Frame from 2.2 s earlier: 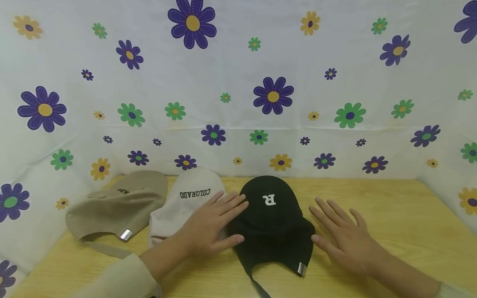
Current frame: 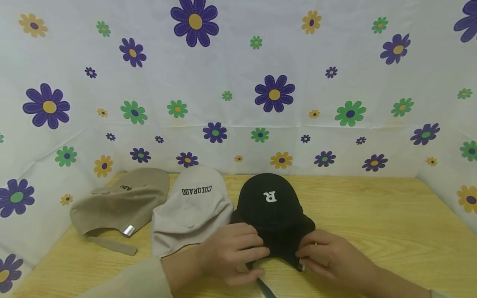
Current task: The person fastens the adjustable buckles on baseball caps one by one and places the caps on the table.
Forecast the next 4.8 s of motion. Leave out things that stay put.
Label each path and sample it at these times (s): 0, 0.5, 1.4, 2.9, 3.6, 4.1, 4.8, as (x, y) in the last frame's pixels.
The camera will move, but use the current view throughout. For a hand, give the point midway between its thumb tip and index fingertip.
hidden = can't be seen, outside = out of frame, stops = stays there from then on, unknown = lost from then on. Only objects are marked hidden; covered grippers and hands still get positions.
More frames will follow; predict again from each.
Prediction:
left hand: (257, 255) (256, 251) (253, 252) (249, 257) (255, 248) (253, 247) (252, 244)

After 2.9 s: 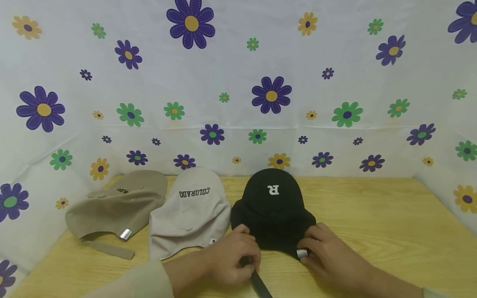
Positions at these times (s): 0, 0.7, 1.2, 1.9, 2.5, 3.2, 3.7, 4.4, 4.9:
left hand: (247, 259) (253, 250) (251, 249) (250, 246) (246, 255) (259, 244) (258, 241) (255, 241) (256, 244)
right hand: (288, 249) (288, 249) (287, 248) (287, 248) (289, 252) (288, 250) (290, 250) (281, 245) (278, 245)

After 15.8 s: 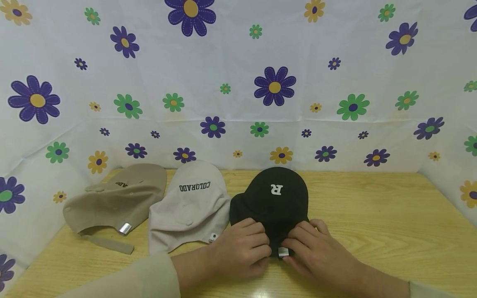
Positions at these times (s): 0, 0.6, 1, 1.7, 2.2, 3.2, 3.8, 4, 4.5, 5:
left hand: (258, 247) (261, 247) (256, 247) (257, 245) (257, 244) (256, 244) (264, 246) (268, 249) (267, 247) (263, 244)

